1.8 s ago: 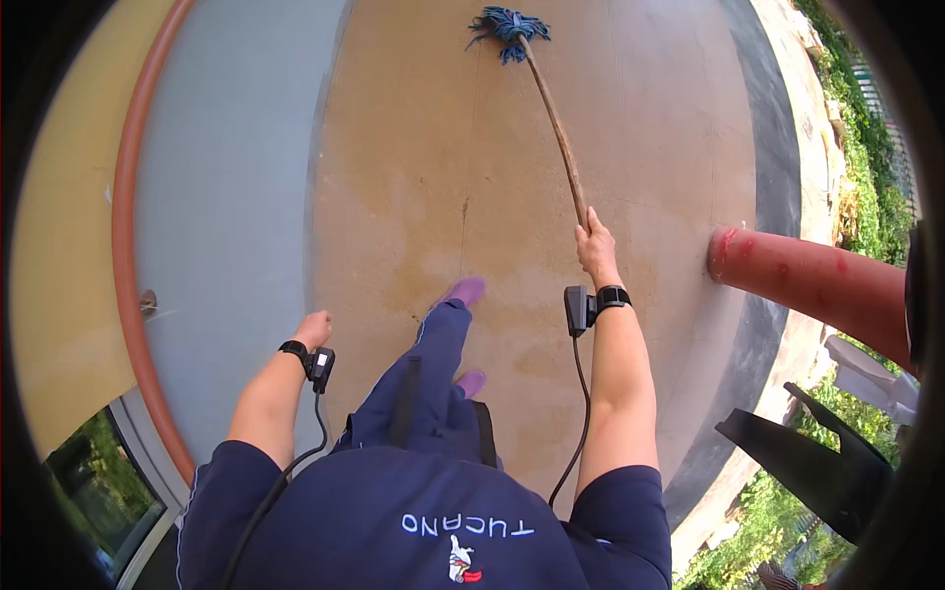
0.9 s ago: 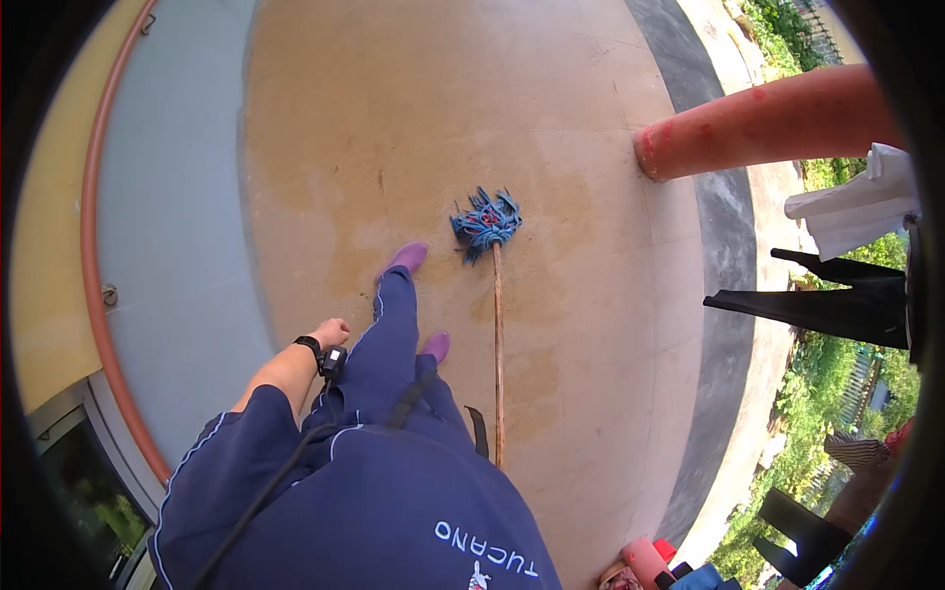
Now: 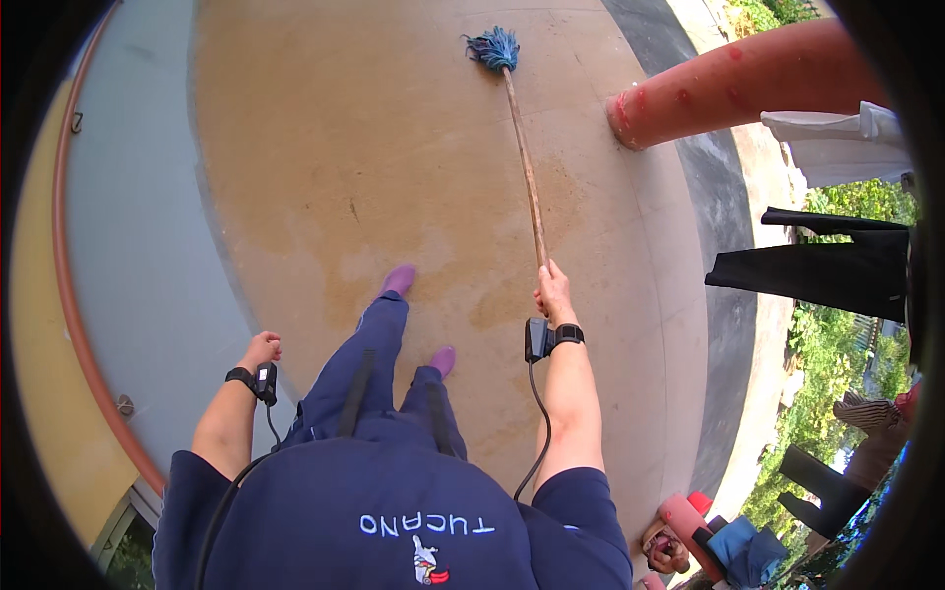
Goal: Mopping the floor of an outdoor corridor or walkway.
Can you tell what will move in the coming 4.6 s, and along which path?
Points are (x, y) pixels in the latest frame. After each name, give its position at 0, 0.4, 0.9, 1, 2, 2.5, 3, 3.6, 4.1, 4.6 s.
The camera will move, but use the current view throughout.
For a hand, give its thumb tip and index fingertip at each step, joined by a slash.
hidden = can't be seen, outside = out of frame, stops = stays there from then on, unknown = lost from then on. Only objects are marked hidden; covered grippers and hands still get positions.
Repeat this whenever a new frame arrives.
blue string mop with wooden handle: (526, 156) (516, 347) (536, 368) (549, 352) (594, 254) (549, 342) (604, 178) (577, 160) (568, 333) (592, 315)
left hand: (277, 338)/(280, 334) (343, 342)/(345, 337) (365, 354)/(365, 349) (364, 351)/(364, 345) (435, 260)/(434, 257) (453, 327)/(453, 322) (404, 290)/(404, 287) (411, 288)/(412, 285) (457, 342)/(456, 337) (447, 359)/(447, 354)
right hand: (545, 264)/(543, 257) (496, 501)/(501, 489) (507, 507)/(510, 500) (521, 488)/(524, 480) (576, 389)/(588, 372) (548, 507)/(557, 492) (619, 275)/(621, 262) (599, 280)/(603, 253) (618, 493)/(625, 473) (669, 431)/(671, 421)

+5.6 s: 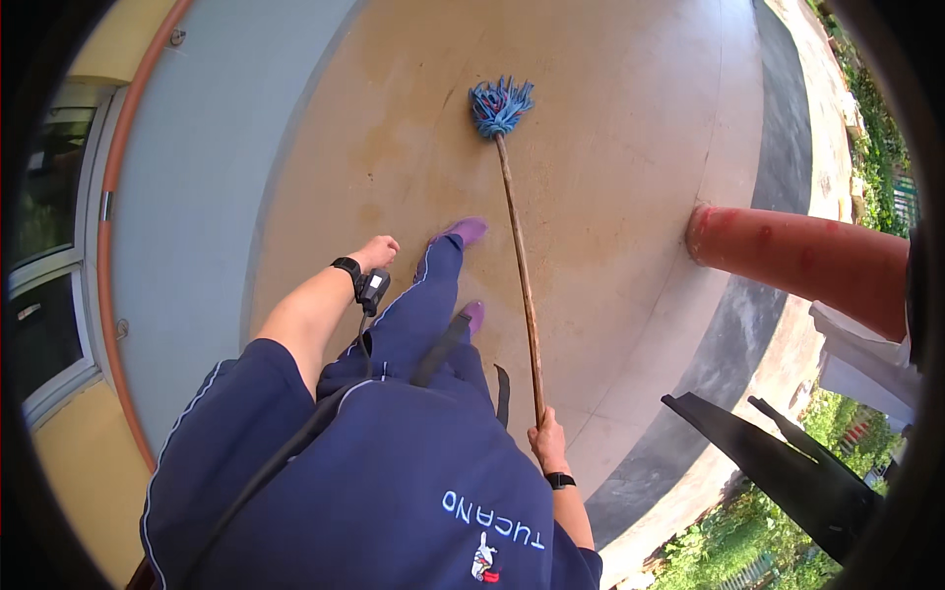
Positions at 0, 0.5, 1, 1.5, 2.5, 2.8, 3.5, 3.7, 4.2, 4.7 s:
blue string mop with wooden handle: (521, 251) (493, 304) (418, 89) (388, 120) (362, 203) (300, 85) (311, 266) (338, 318) (296, 287) (251, 161)
left hand: (393, 247)/(399, 245) (372, 289)/(379, 287) (313, 272)/(319, 267) (295, 277)/(302, 273) (279, 288)/(287, 286) (247, 281)/(253, 277) (251, 301)/(257, 297) (260, 334)/(266, 331) (245, 316)/(252, 314) (221, 304)/(228, 301)
right hand: (540, 418)/(549, 406) (539, 499)/(546, 501) (474, 196)/(481, 197) (440, 253)/(449, 245) (397, 355)/(413, 332) (319, 158)/(333, 143) (351, 420)/(359, 385) (374, 483)/(386, 463) (312, 428)/(324, 405) (264, 239)/(270, 234)

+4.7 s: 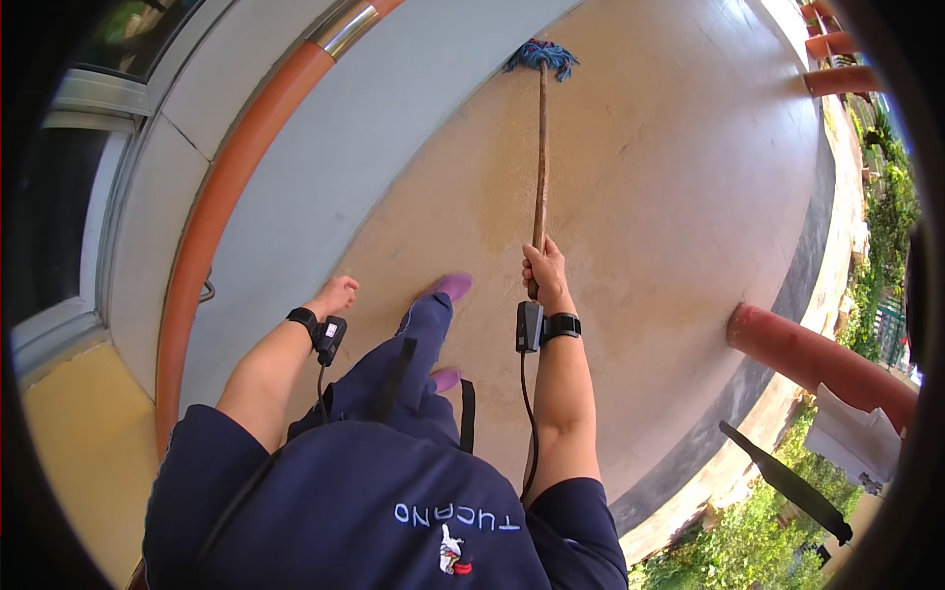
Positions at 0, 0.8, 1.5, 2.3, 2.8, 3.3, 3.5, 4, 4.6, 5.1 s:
blue string mop with wooden handle: (543, 152) (465, 416) (613, 323) (464, 439) (472, 468) (664, 420) (680, 415) (530, 469) (553, 489) (708, 440)
left hand: (350, 285)/(357, 283) (380, 341)/(385, 339) (409, 255)/(414, 254) (410, 348)/(412, 346) (431, 366)/(433, 363) (492, 359)/(492, 353) (486, 346)/(486, 340) (530, 378)/(528, 373) (518, 401)/(516, 395) (584, 401)/(580, 396)
right hand: (527, 245)/(529, 240) (401, 560)/(406, 563) (547, 391)/(545, 399) (353, 530)/(348, 537) (371, 535)/(364, 539) (623, 442)/(618, 439) (631, 445)/(637, 442) (431, 535)/(431, 533) (465, 542)/(477, 540) (672, 461)/(671, 462)

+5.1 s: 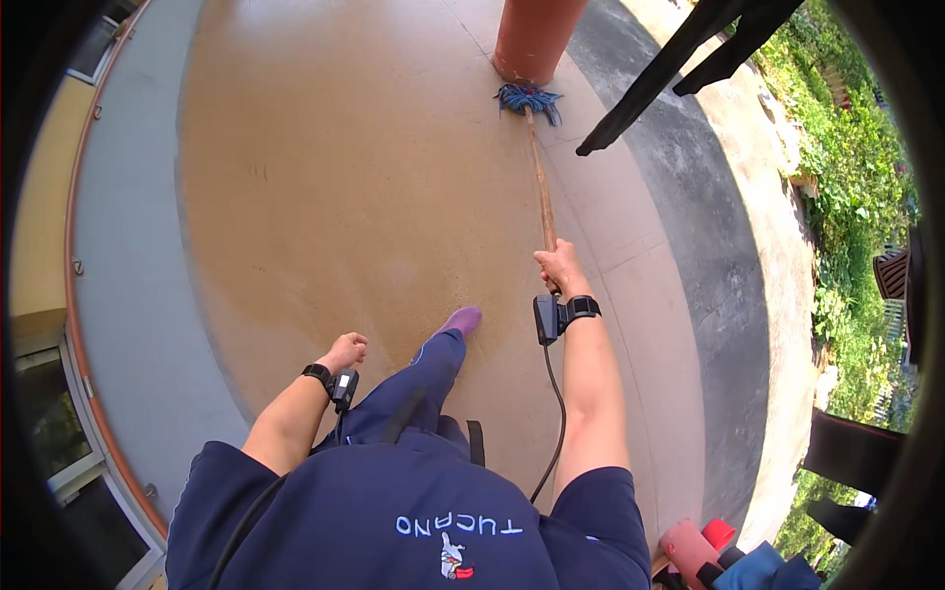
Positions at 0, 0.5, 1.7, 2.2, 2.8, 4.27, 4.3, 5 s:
blue string mop with wooden handle: (542, 178) (558, 275) (613, 182) (590, 207) (540, 401) (580, 417) (571, 423) (630, 400)
left hand: (364, 342)/(368, 340) (384, 329)/(386, 327) (397, 317)/(402, 314) (396, 338)/(398, 338) (426, 370)/(428, 367) (437, 357)/(438, 355) (442, 361)/(443, 359) (474, 361)/(476, 358)
right hand: (540, 255)/(548, 255) (566, 405)/(575, 406) (617, 258)/(622, 263) (594, 321)/(605, 300) (493, 567)/(498, 571) (521, 540)/(521, 542) (508, 552)/(509, 553) (579, 510)/(580, 511)

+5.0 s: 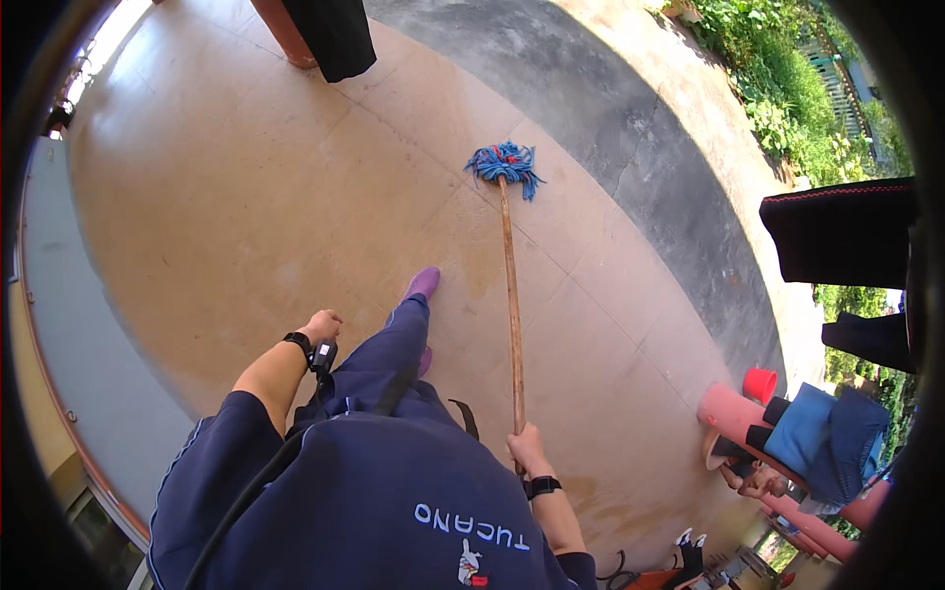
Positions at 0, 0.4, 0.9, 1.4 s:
blue string mop with wooden handle: (512, 291) (492, 152) (530, 300) (521, 381)
left hand: (337, 324)/(342, 320) (318, 309)/(320, 307) (351, 350)/(352, 345) (400, 371)/(403, 365)
right hand: (513, 429)/(516, 431) (498, 244)/(499, 252) (548, 426)/(546, 438) (518, 535)/(519, 541)

